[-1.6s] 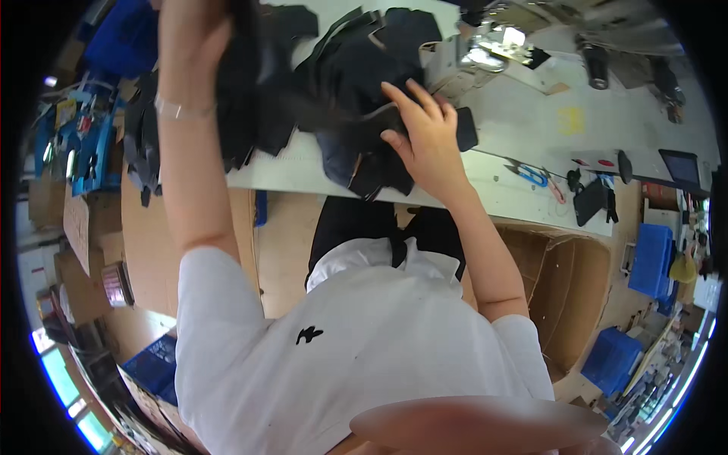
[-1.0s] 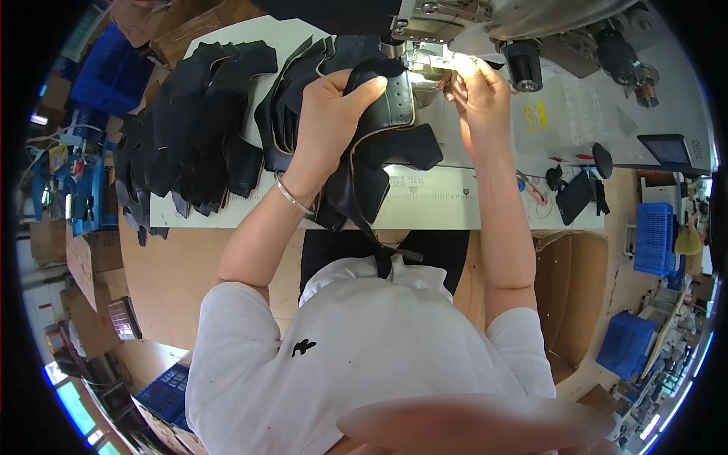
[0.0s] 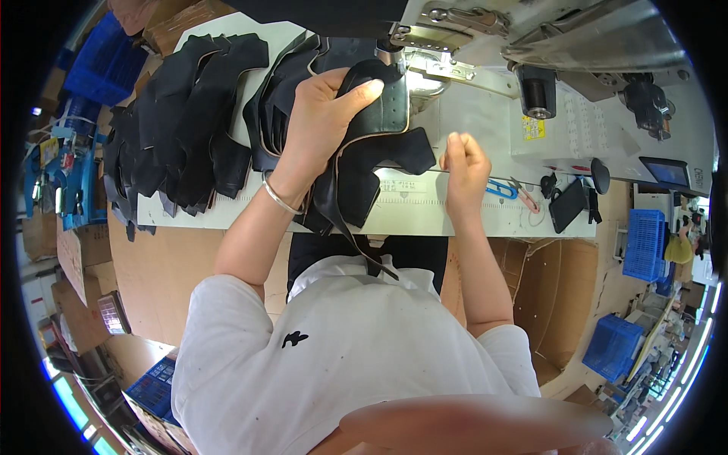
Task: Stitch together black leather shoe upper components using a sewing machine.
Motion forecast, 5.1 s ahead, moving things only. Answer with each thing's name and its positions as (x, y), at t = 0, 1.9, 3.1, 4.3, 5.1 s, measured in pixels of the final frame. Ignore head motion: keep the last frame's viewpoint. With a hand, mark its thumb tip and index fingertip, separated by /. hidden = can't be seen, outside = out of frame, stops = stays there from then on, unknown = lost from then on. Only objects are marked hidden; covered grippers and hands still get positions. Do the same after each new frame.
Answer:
black leather shoe upper: (350, 131) (331, 128) (349, 137) (379, 153) (415, 157)
left hand: (376, 87)/(382, 85) (367, 66)/(372, 70) (360, 56)/(365, 64) (366, 84)/(349, 114) (383, 95)/(380, 132)
right hand: (450, 135)/(449, 160) (442, 189)/(450, 204) (444, 187)/(452, 202) (413, 204)/(420, 178) (475, 177)/(465, 163)

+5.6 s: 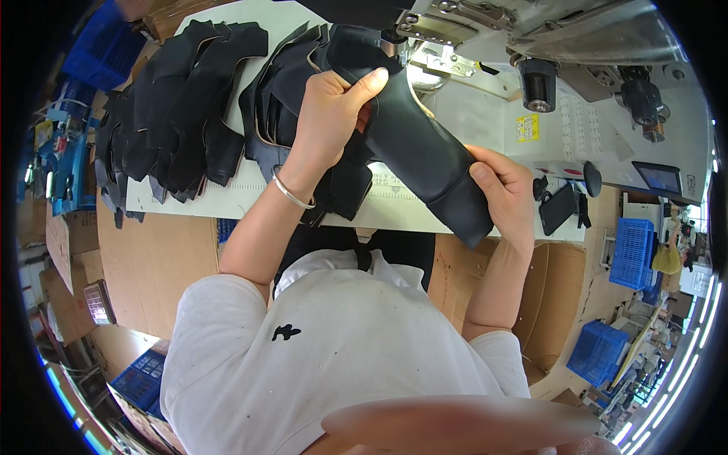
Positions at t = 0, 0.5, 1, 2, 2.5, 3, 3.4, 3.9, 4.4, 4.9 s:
black leather shoe upper: (414, 146) (406, 133) (395, 121) (374, 119) (385, 118) (389, 110) (383, 100) (383, 102) (381, 97) (375, 89)
left hand: (383, 72)/(375, 109) (377, 54)/(369, 81) (393, 155)/(402, 150) (373, 130)/(365, 121) (388, 135)/(381, 122) (394, 122)/(382, 115) (386, 101)/(373, 105) (381, 71)/(379, 80) (380, 55)/(374, 70) (373, 42)/(370, 50)
right hand: (468, 165)/(458, 151) (454, 157)/(445, 142) (435, 151)/(431, 134) (448, 88)/(440, 94) (434, 134)/(433, 128) (415, 173)/(417, 168) (404, 163)/(408, 160) (399, 139)/(406, 146) (401, 117)/(408, 129) (396, 96)/(403, 111)

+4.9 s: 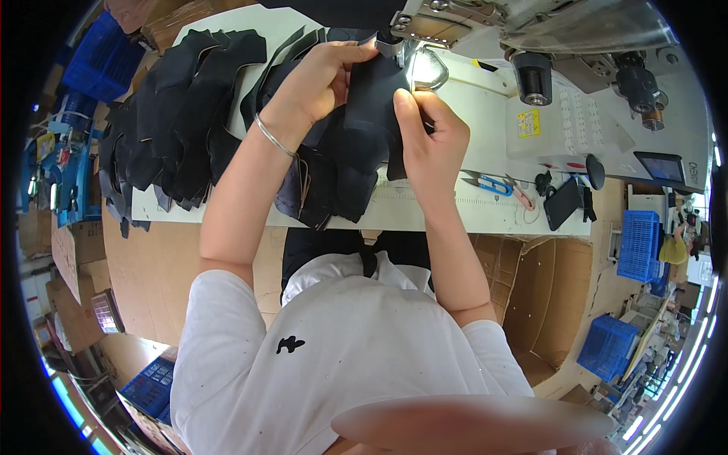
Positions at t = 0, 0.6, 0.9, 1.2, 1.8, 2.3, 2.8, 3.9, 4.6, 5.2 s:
black leather shoe upper: (374, 91) (374, 82) (380, 81) (392, 95) (391, 94) (388, 94) (378, 79) (368, 67) (367, 65) (371, 71)
left hand: (370, 45)/(368, 53) (371, 26)/(374, 36) (356, 52)/(375, 87) (399, 110)/(408, 129) (407, 115)/(419, 126) (394, 105)/(395, 120) (386, 84)/(386, 97) (376, 45)/(376, 52) (376, 39)/(375, 53) (370, 55)/(371, 60)
right hand: (395, 97)/(403, 112) (390, 91)/(400, 107) (394, 90)/(404, 105) (467, 87)/(488, 80) (459, 98)/(477, 83) (434, 178)/(441, 162) (426, 185)/(432, 171) stops

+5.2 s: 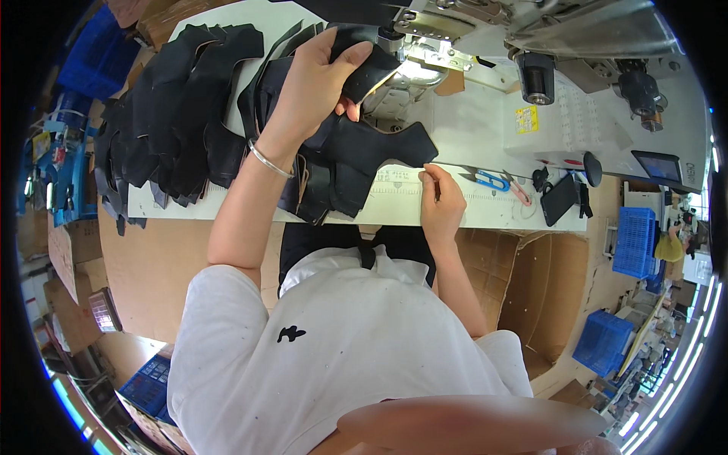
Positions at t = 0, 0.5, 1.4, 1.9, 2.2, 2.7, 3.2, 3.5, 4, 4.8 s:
black leather shoe upper: (370, 66) (366, 59) (361, 51) (361, 32) (355, 27) (379, 33) (236, 75) (176, 105) stops
black leather shoe upper: (347, 142) (347, 142) (347, 142) (347, 142) (347, 142) (347, 142) (294, 121) (314, 132) (347, 162) (340, 128)
left hand: (369, 50)/(370, 55) (374, 60)/(370, 69) (375, 54)/(362, 58) (375, 35)/(370, 44) (366, 27)/(364, 44) (332, 44)/(338, 18) (153, 116)/(167, 97) (134, 150)/(142, 112) (351, 110)/(352, 114) (375, 75)/(374, 75)

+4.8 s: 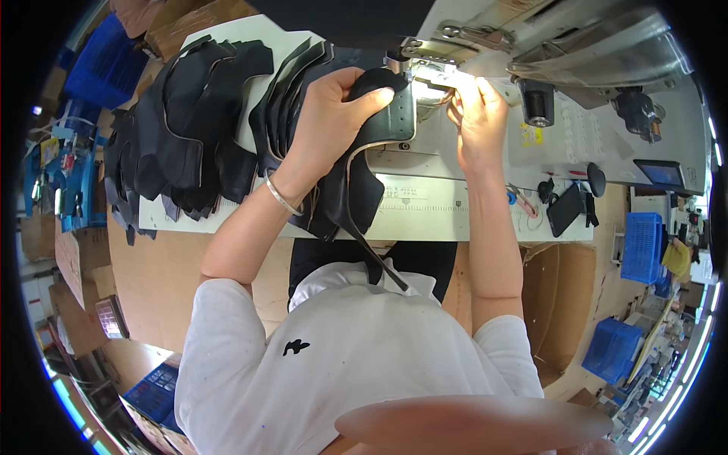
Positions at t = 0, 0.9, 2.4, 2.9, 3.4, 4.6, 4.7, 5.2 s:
black leather shoe upper: (353, 148) (366, 159) (343, 138) (334, 134) (343, 137) (375, 155) (380, 157) (419, 168)
left hand: (386, 95)/(385, 95) (399, 106)/(370, 122) (384, 84)/(386, 86) (383, 70)/(384, 72) (379, 60)/(380, 65) (378, 89)/(381, 93) (379, 93)/(384, 94) (396, 113)/(360, 161)
right hand: (461, 79)/(456, 90) (446, 190)/(450, 207) (427, 200)/(435, 215) (427, 200)/(436, 215) (428, 199)/(438, 215) (391, 213)/(402, 187) (404, 211)/(415, 182) (465, 201)/(463, 176)

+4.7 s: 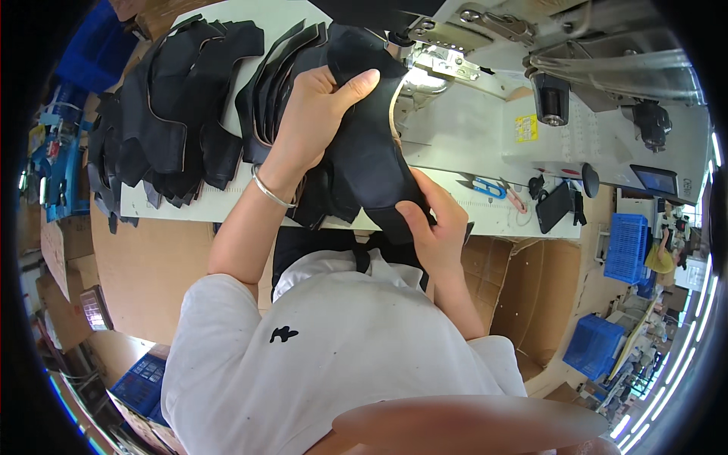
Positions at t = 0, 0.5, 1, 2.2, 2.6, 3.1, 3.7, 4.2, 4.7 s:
black leather shoe upper: (370, 144) (411, 156) (417, 151) (397, 124) (387, 117) (385, 126) (391, 123) stops
left hand: (374, 78)/(378, 79) (390, 99)/(350, 147) (391, 87)/(357, 137) (370, 111)/(392, 124) (400, 160)/(384, 137) (387, 138)/(374, 124) (398, 137)/(380, 124) (397, 118)/(381, 109) (390, 87)/(378, 85)
right hand: (394, 201)/(406, 172) (457, 193)/(455, 167) (463, 182)/(461, 156) (422, 154)/(430, 129) (403, 143)/(416, 118) (452, 95)/(441, 100) (426, 167)/(430, 159) (413, 176)/(421, 179) (406, 158)/(412, 164)

